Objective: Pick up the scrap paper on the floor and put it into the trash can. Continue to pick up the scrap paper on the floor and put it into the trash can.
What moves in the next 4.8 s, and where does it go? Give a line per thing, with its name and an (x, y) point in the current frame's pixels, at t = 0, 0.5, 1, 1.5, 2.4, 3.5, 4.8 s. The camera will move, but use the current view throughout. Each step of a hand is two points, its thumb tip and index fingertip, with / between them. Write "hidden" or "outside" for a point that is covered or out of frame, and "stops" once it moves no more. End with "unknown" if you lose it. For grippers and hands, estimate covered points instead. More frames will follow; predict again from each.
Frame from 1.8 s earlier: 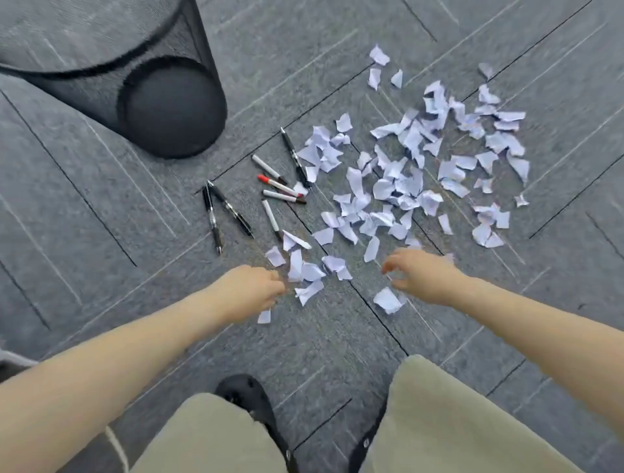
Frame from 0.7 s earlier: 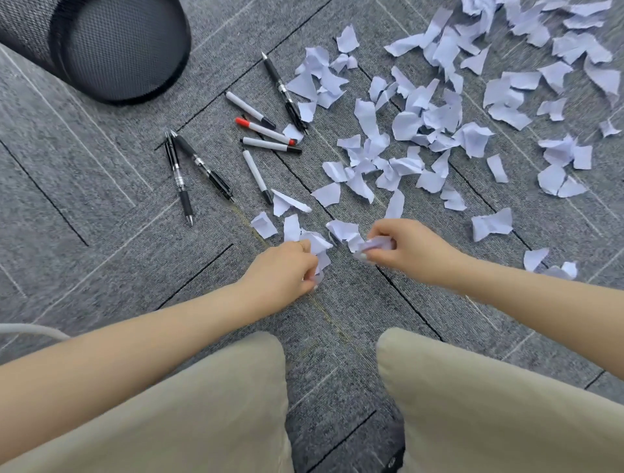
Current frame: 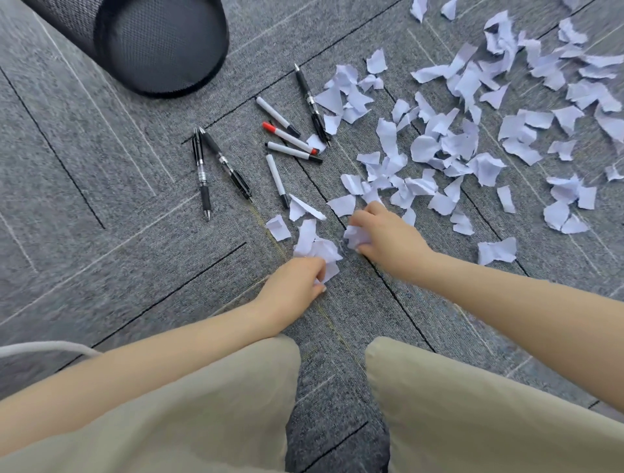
bunch of white paper scraps: (318, 252) (329, 244) (322, 249) (288, 230) (293, 234) (278, 133) (146, 51)
bunch of white paper scraps: (356, 235) (373, 245) (321, 284) (315, 282) (358, 239) (372, 128) hidden
left hand: (322, 282)/(320, 275) (342, 246)/(340, 238) (322, 254)/(321, 247) (286, 230)/(290, 212) (287, 230)/(288, 228) (288, 114)/(286, 114) (358, 30)/(362, 41)
right hand: (358, 241)/(350, 222) (372, 247)/(373, 254) (324, 283)/(324, 283) (319, 279)/(321, 277) (355, 237)/(352, 246) (355, 132)/(353, 136) (355, 30)/(346, 44)

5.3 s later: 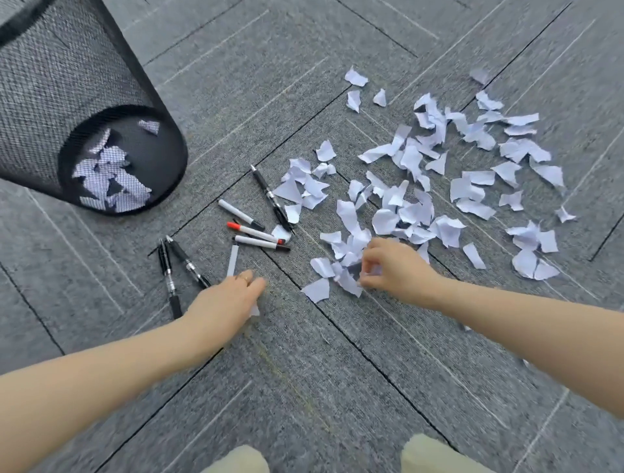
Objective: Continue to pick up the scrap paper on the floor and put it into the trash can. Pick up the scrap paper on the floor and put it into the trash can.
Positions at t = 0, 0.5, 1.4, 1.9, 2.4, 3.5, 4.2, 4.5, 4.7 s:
bunch of white paper scraps: (330, 276) (322, 278) (354, 262) (357, 260) (348, 235) hidden hidden hidden hidden
bunch of white paper scraps: (375, 263) (374, 263) (393, 237) (411, 225) (392, 204) hidden hidden hidden hidden
white marker with black cap: (261, 243) (261, 243) (261, 243) (261, 243) (261, 243) (261, 243) (261, 243) (258, 252) (255, 258)
left hand: (250, 306)/(259, 287) (324, 287)/(324, 264) (346, 286)/(344, 285) (350, 271)/(349, 275) (342, 231)/(342, 231) outside (266, 209)/(265, 213) (288, 221)/(272, 206) (280, 229)/(278, 225)
right hand: (356, 279)/(367, 278) (361, 270)/(378, 253) (386, 239)/(392, 245) (410, 238)/(411, 234) (384, 208)/(388, 209) outside (335, 250)/(339, 253) (341, 273)/(346, 267) (338, 268)/(341, 265)

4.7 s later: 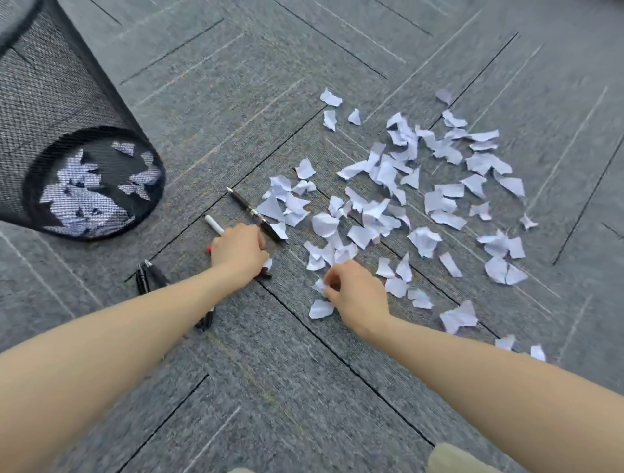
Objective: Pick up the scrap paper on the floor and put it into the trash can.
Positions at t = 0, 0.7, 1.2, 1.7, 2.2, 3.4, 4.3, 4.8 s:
bunch of white paper scraps: (267, 263) (259, 281) (265, 268) (289, 235) (325, 255) (333, 261) (324, 272) (290, 250)
bunch of white paper scraps: (321, 297) (321, 297) (321, 308) (327, 316) (349, 256) (401, 279) (379, 273) (360, 259)
white marker with red cap: hidden (221, 255) (227, 271) stops
white marker with black cap: (239, 280) (231, 303) (221, 280) stops
left hand: (263, 248)/(261, 244) (262, 277)/(258, 263) (271, 261)/(263, 266) (286, 225)/(284, 229) (325, 261)/(327, 238) (329, 264)/(328, 240) (321, 267)/(317, 271) (286, 243)/(280, 251)
right hand: (323, 284)/(325, 281) (323, 285)/(323, 281) (317, 297)/(319, 301) (324, 314)/(323, 312) (335, 265)/(340, 265) (397, 284)/(395, 267) (384, 272)/(373, 249) (362, 251)/(358, 254)

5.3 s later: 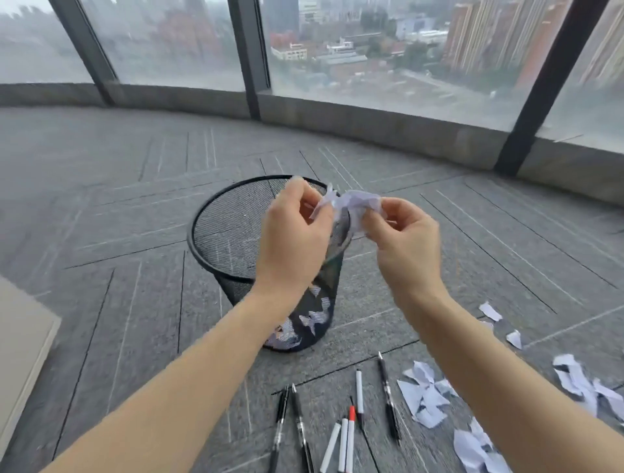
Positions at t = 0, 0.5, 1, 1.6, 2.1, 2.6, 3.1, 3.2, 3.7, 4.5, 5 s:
bunch of white paper scraps: (470, 451) (470, 451) (470, 451) (470, 451) (474, 458) (448, 437) (425, 420) (425, 420) (432, 427) outside outside
left hand: (330, 196)/(322, 208) (266, 248)/(278, 246) (378, 282)/(394, 268) outside (477, 461)/(480, 438) (469, 462)/(471, 446) (418, 411)/(413, 402) (415, 412)/(414, 398) (417, 417)/(424, 413) outside outside
right hand: (359, 200)/(355, 208) (307, 239)/(302, 243) (487, 312)/(542, 288) outside outside (514, 466)/outside (514, 470)/(504, 437) (516, 470)/(504, 445) outside outside outside

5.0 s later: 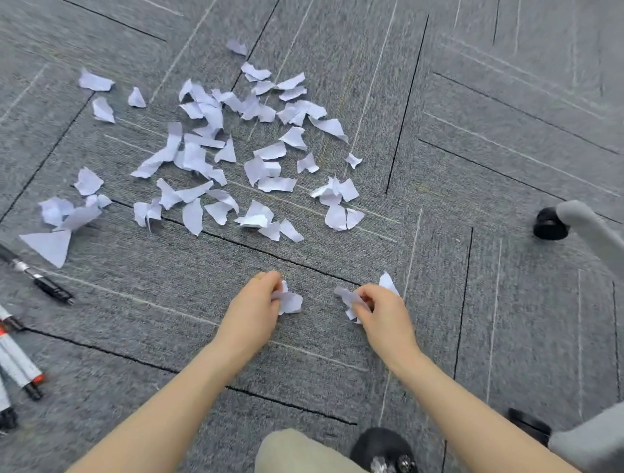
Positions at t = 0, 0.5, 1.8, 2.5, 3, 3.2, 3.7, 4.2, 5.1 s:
bunch of white paper scraps: (288, 300) (277, 283) (272, 288) (214, 277) hidden hidden hidden hidden hidden
bunch of white paper scraps: (351, 299) (384, 308) (355, 345) (324, 325) hidden hidden hidden hidden hidden
bunch of white paper scraps: (266, 221) (266, 221) (266, 221) (266, 221) (266, 221) (266, 221) (266, 221) (266, 221) (283, 227)
left hand: (272, 288)/(275, 298) (263, 280)/(268, 281) (254, 289)/(259, 283) (191, 276)/(202, 273) unknown
right hand: (353, 300)/(351, 311) (388, 307)/(384, 312) (357, 332)/(360, 344) (338, 304)/(339, 320) unknown

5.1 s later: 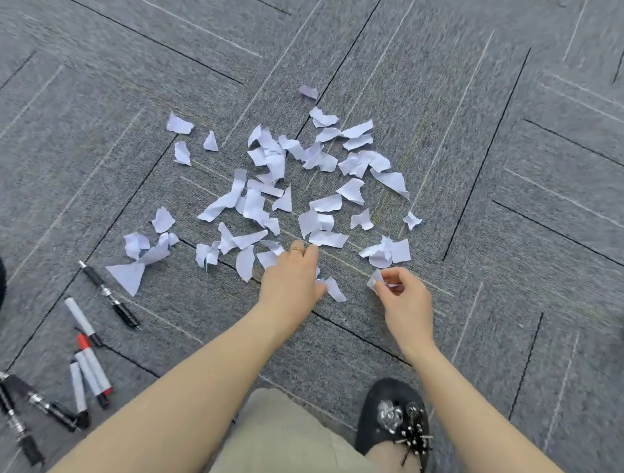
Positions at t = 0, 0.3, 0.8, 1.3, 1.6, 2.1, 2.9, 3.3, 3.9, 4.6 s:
bunch of white paper scraps: (327, 284) (323, 285) (321, 279) (314, 272) (312, 265) (316, 267) (329, 263) (327, 265) (318, 266) (320, 253)
bunch of white paper scraps: (376, 278) (386, 249) (385, 251) (383, 247) (350, 239) (334, 242) (402, 214) (395, 216) (345, 245) (364, 269)
left hand: (324, 277)/(311, 252) (332, 289)/(315, 246) (348, 298)/(329, 265) (302, 269)/(313, 256) (291, 262)/(303, 250) (309, 282)/(299, 258) (302, 273)/(319, 262) (303, 276)/(318, 257) (298, 278)/(307, 260) (300, 265)/(319, 230)
right hand: (377, 274)/(374, 275) (371, 260)/(371, 261) (378, 254)/(380, 233) (389, 241)/(385, 229) (352, 237)/(353, 220) (336, 244)/(331, 230) (406, 226)/(415, 219) (398, 221)/(400, 225) (342, 253)/(342, 254) (359, 276)/(359, 276)

